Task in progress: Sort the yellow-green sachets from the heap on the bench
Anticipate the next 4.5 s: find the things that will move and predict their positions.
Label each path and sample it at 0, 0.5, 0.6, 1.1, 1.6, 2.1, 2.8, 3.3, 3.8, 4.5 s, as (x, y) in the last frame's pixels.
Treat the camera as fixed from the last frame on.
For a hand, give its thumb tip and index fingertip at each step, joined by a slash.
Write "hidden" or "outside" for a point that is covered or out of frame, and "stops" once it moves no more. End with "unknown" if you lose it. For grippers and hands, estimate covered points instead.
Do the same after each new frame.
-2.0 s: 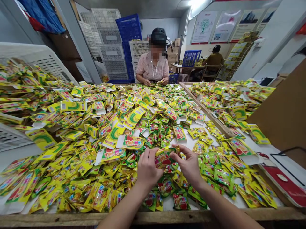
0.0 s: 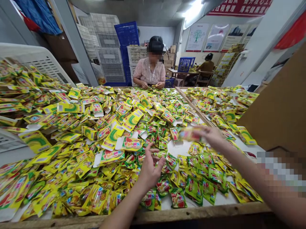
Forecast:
yellow-green watermelon carton: (131, 144) (131, 144) (131, 144) (131, 144) (131, 144) (131, 144) (143, 133) (155, 152) (157, 157) (159, 156)
bunch of yellow and green sachets: hidden hidden hidden (193, 133) (172, 145) (172, 150) (181, 143) (171, 144) (170, 150) hidden
left hand: (162, 156)/(153, 144) (161, 156)/(155, 145) (159, 154)/(155, 145) (161, 136)/(163, 135) (169, 144)/(168, 143) (164, 148)/(162, 146) (147, 138)/(137, 122) (156, 156)/(156, 141) (156, 161)/(159, 145) (162, 160)/(157, 144)
right hand: (194, 130)/(194, 128) (185, 129)/(184, 128) (183, 131)/(183, 129) (186, 134)/(187, 134) (176, 145)/(173, 142) (172, 154)/(169, 149) (177, 144)/(178, 141) (168, 146)/(169, 142) (166, 156)/(164, 152) (165, 150)/(163, 151)

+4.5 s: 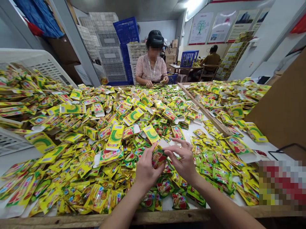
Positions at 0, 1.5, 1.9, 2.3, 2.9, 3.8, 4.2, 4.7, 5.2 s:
yellow-green watermelon carton: (152, 134) (152, 134) (152, 134) (152, 134) (152, 134) (166, 144) (161, 157) (158, 158) (157, 159)
bunch of yellow and green sachets: hidden hidden (191, 139) (193, 135) (171, 148) (190, 131) (173, 146) (166, 145) hidden
left hand: (162, 160)/(157, 144) (154, 151)/(148, 141) (160, 157)/(162, 152) (165, 160)/(167, 152) (169, 147)/(166, 151) (163, 144)/(161, 134) (163, 159)/(158, 146) (161, 159)/(157, 146) (164, 162)/(158, 148)

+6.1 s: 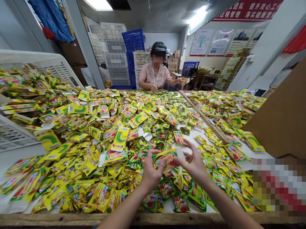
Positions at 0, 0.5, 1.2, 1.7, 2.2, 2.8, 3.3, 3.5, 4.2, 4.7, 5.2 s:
bunch of yellow and green sachets: hidden hidden (190, 150) (184, 143) (181, 158) (180, 159) (180, 158) (179, 163) (181, 162) (178, 154) (183, 180)
left hand: (166, 159)/(162, 155) (159, 154)/(155, 145) (165, 138)/(163, 137) (185, 144)/(173, 147) unknown
right hand: (172, 161)/(174, 148) (220, 119)/(223, 119) (185, 154)/(187, 152) (181, 146)/(178, 145) (178, 165)/(175, 158) (175, 170)/(173, 158) (173, 165)/(172, 160) (175, 171)/(171, 167) (173, 164)/(172, 162) (179, 156)/(176, 153) (181, 187)/(177, 180)

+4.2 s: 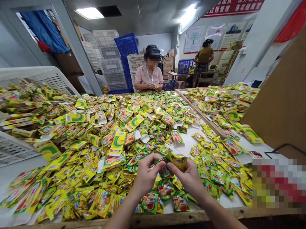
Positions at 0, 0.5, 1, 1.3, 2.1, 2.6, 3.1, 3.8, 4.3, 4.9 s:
yellow-green watermelon carton: (177, 138) (177, 138) (177, 138) (177, 138) (172, 145) (168, 160) (165, 162) (163, 154) (163, 158) (174, 157)
bunch of yellow and green sachets: (175, 161) (172, 153) (179, 179) (210, 178) (211, 166) (184, 154) (171, 151) hidden hidden hidden
left hand: (167, 162)/(162, 165) (164, 163)/(159, 165) (175, 176)/(169, 182) (172, 145)/(175, 145) (167, 150)/(170, 139) (167, 166)/(166, 149) (167, 167)/(162, 152) (166, 160)/(156, 145) (158, 154)/(156, 151) (161, 156)/(156, 145)
right hand: (167, 163)/(166, 162) (172, 155)/(170, 152) (176, 185)/(173, 179) (203, 178)/(201, 173) (209, 166)/(207, 162) (179, 158)/(179, 154) (168, 153)/(172, 149) (164, 155)/(162, 155) (170, 159)/(174, 148) (181, 149)/(183, 150)

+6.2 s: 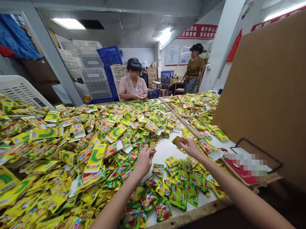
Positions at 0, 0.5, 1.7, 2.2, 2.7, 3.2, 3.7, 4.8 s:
yellow-green watermelon carton: (111, 150) (111, 150) (142, 162) (145, 165) (144, 165) (141, 161) (144, 159) hidden
bunch of yellow and green sachets: (178, 141) (154, 155) (151, 155) (148, 158) hidden hidden hidden hidden
left hand: (153, 155)/(156, 154) (152, 152)/(151, 155) (146, 164)/(140, 157) (147, 172)/(143, 161) (145, 172)/(143, 160) (146, 168)/(141, 156) (148, 165)/(144, 156) (155, 172)/(160, 172)
right hand: (176, 143)/(175, 144) (157, 153)/(154, 157) (149, 157)/(146, 156) (148, 160)/(153, 158) (147, 162)/(147, 163) (146, 161)/(145, 164) (148, 160)/(152, 150) (174, 146)/(175, 148)

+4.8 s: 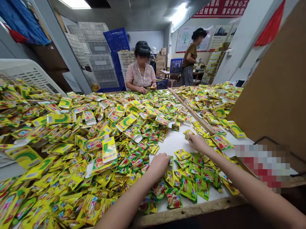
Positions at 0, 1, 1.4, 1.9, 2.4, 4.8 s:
yellow-green watermelon carton: (109, 149) (110, 149) (143, 147) (149, 160) (150, 160) hidden
bunch of yellow and green sachets: (189, 135) (162, 153) (169, 146) (158, 149) (154, 151) hidden
left hand: (165, 163)/(170, 163) (104, 154)/(115, 145) (140, 146)/(139, 137) (154, 163)/(148, 149) (155, 164)/(149, 152) (151, 157)/(150, 150)
right hand: (185, 139)/(186, 141) (161, 153)/(161, 155) (167, 144)/(167, 145) (157, 152)/(156, 151) (152, 152)/(154, 148) (190, 125)/(192, 128)

